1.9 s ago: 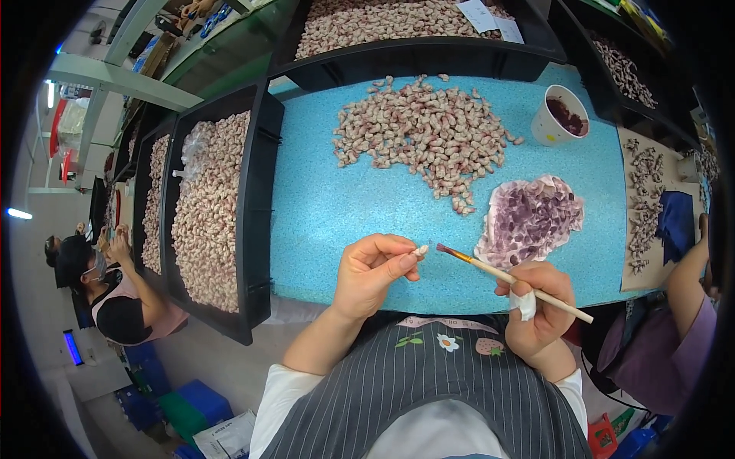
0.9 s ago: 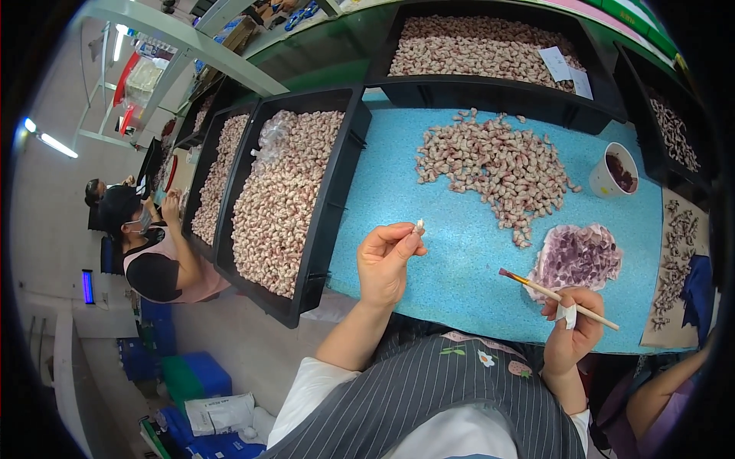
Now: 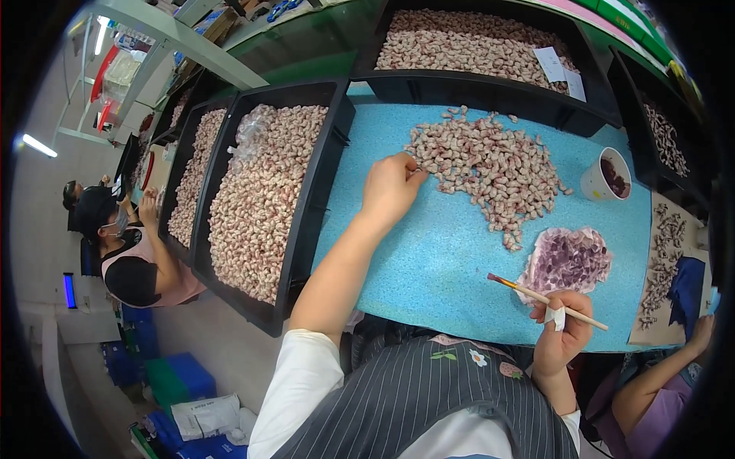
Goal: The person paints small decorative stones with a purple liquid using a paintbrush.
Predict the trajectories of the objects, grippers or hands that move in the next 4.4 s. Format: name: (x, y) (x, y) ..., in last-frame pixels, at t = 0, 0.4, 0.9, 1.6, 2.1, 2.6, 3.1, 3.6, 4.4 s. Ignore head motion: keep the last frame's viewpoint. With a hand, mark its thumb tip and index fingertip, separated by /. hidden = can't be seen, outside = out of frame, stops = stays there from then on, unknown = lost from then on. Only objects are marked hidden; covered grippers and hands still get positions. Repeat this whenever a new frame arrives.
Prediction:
wooden paintbrush: (547, 301) (548, 304) (551, 308) (548, 308) (539, 315) (590, 291) (590, 256) (564, 275) (550, 305)
small white and purple stone: hidden hidden (463, 254) (475, 269) (477, 272) (463, 270) (453, 271) (452, 269) (473, 278)
left hand: (421, 174)/(412, 170) (431, 215)/(428, 208) (450, 256)/(455, 251) (464, 277)/(469, 268) (464, 277)/(469, 268) (453, 277)/(457, 268) (441, 274)/(444, 267) (441, 274)/(444, 266) (462, 287)/(466, 278)
right hand: (553, 305)/(556, 299) (552, 307)/(557, 299) (557, 314)/(562, 304) (542, 313)/(552, 304) (533, 314)/(542, 304) (581, 289)/(589, 281) (586, 254)/(588, 256) (570, 277)/(571, 265) (559, 310)/(565, 302)

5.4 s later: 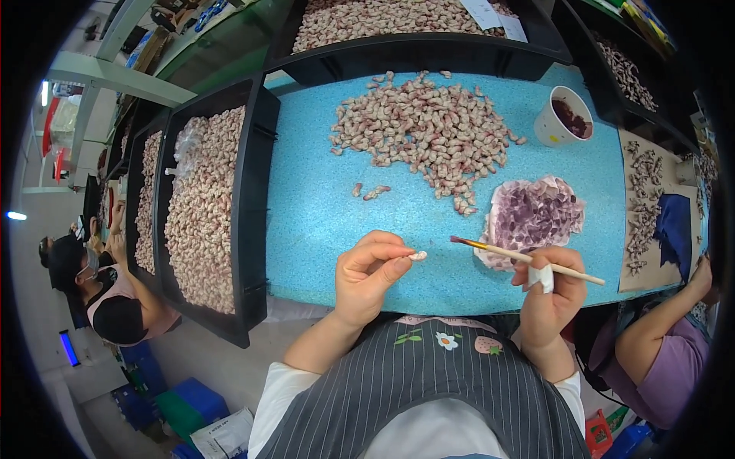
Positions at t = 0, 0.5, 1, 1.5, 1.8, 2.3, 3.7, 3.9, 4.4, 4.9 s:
wooden paintbrush: (527, 259) (531, 256) (532, 266) (493, 257) (503, 250) (488, 257) (519, 266) (503, 273) (519, 256) (514, 263)
small white and purple stone: (371, 194) (371, 194) (381, 215) (390, 236) (395, 248) (370, 248) (408, 242) (414, 251) hidden hidden
small white and purple stone: (357, 189) (357, 189) (357, 189) (357, 189) (357, 189) (357, 189) (357, 189) (357, 189) (357, 189) (387, 211)
left hand: (405, 263)/(408, 252) (365, 201)/(358, 184) (363, 189)/(353, 181) (358, 205)/(361, 197) (392, 247)/(400, 236) (368, 247)/(376, 245) (395, 240)/(405, 240) (401, 249)/(409, 247) (322, 198)/(320, 171) (377, 216)/(375, 215)
right hand: (531, 265)/(536, 257) (539, 262)/(542, 254) (529, 271)/(528, 264) (502, 262)/(506, 250) (510, 256)/(513, 239) (504, 262)/(510, 256) (526, 272)/(530, 264) (513, 278)/(518, 268) (531, 265)/(534, 254) (524, 267)/(529, 259)

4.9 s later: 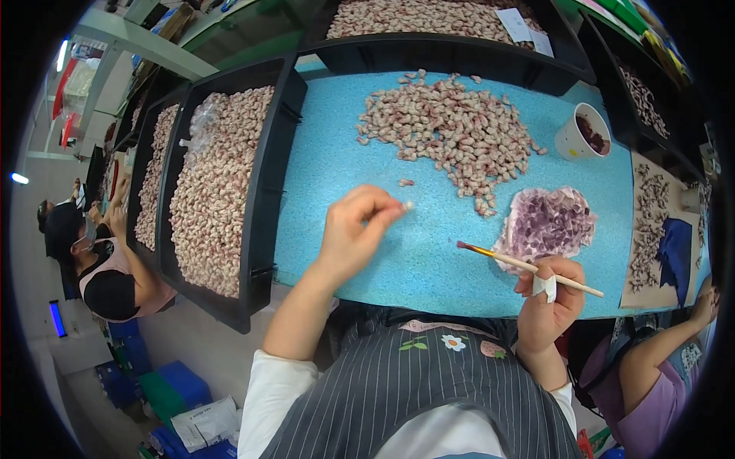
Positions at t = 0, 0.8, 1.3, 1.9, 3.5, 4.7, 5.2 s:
wooden paintbrush: (531, 267) (525, 269) (529, 266) (530, 268) (579, 273) (576, 250) (579, 254)
small white and purple stone: (407, 207) (434, 250) hidden hidden hidden hidden hidden
small white and purple stone: (405, 182) (405, 182) (405, 182) (423, 226) hidden hidden hidden
left hand: (395, 211)/(394, 210) (423, 254)/(424, 249) (357, 189)/(348, 167) (416, 231)/(420, 223) (481, 190)/(500, 163) (465, 214)/(467, 201) (465, 212)/(464, 203)
right hand: (540, 271)/(544, 264) (527, 272)/(534, 264) (536, 270)/(540, 264) (538, 271)/(543, 264) (585, 278)/(584, 273) (592, 258)/(589, 244) (594, 262)/(592, 248)

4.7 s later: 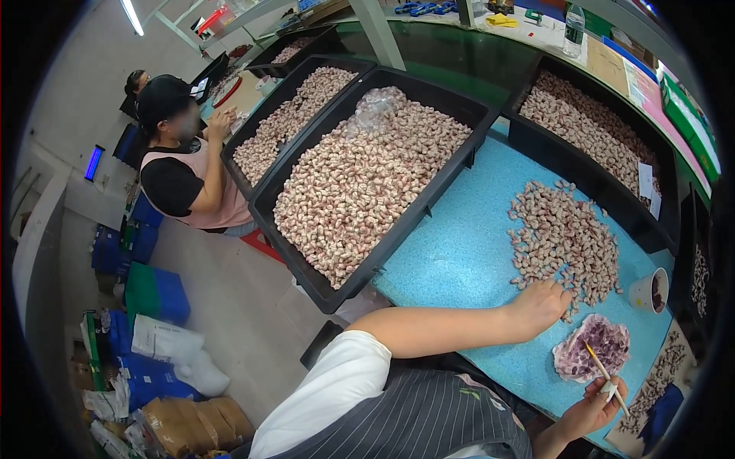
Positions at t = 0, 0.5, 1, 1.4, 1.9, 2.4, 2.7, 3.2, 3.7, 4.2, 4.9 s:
wooden paintbrush: (605, 375) (606, 379) (598, 370) (582, 373) (575, 379) (574, 376) (572, 379) (583, 376) (578, 378) (565, 374) (573, 373)
small white and purple stone: hidden hidden (523, 317) (530, 322) (530, 336) (531, 337) (531, 339) hidden hidden hidden hidden
small white and purple stone: hidden hidden hidden hidden (523, 282) (523, 282) (523, 282) (523, 282) (519, 288) (531, 332) (527, 309)
left hand: (545, 312)/(553, 303) (547, 311)/(550, 303) (518, 316)/(524, 316) (523, 318)/(529, 319) (519, 336)/(526, 331) (517, 341)/(523, 337) (515, 342)/(523, 338) (469, 245)/(467, 221) (505, 290)/(506, 286) (512, 334)/(520, 329) (499, 308)/(504, 299)
right hand: (613, 385)/(615, 374) (613, 389)/(616, 378) (611, 383)/(613, 370) (596, 376)/(592, 375) (580, 384)/(583, 382) (572, 381)/(581, 378) (569, 382)/(578, 379) (587, 380)/(590, 378) (582, 381)/(586, 380) (564, 377)/(574, 371) (574, 377)/(580, 373)

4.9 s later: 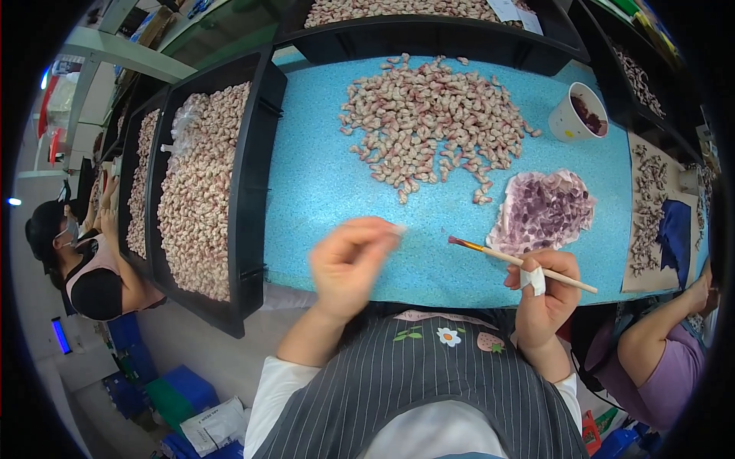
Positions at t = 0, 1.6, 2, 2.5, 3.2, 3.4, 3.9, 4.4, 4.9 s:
small white and purple stone: (402, 196) (429, 237) hidden hidden hidden hidden hidden hidden hidden
small white and purple stone: hidden hidden hidden (426, 236) (405, 238) hidden hidden hidden hidden
small white and purple stone: hidden hidden hidden hidden hidden hidden hidden (440, 233) (424, 233)
left hand: (376, 241)/(372, 229) (413, 240)/(413, 239) (373, 185)/(374, 167) (419, 244)/(409, 237) (383, 246)/(375, 234) (289, 195)/(299, 171) (393, 180)/(395, 175) (426, 240)/(429, 234) (404, 237)/(408, 231)

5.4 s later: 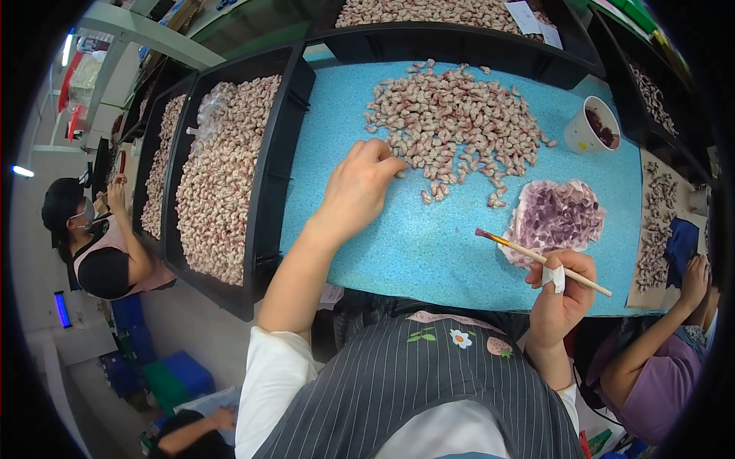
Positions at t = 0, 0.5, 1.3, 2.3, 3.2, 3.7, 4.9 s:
wooden paintbrush: (543, 260) (530, 263) (541, 258) (524, 266) (540, 256) (521, 266) (542, 260)
small white and purple stone: (400, 173) (445, 226) (246, 170) hidden hidden hidden hidden
small white and purple stone: (392, 166) (392, 166) (392, 166) (450, 232) hidden hidden hidden
small white and purple stone: (426, 196) (426, 196) (426, 196) (426, 196) (426, 196) (450, 225) hidden
left hand: (389, 175)/(398, 163) (433, 233)/(430, 224) (320, 192)/(307, 176) (438, 231)/(440, 239) (415, 200)/(421, 183) (440, 223)/(440, 234) (426, 195)/(429, 189)
right hand: (548, 264)/(555, 258) (530, 269)/(541, 257) (543, 263)/(551, 255) (517, 268)/(531, 260) (543, 262)/(552, 253) (517, 270)/(529, 262) (544, 267)/(552, 257)

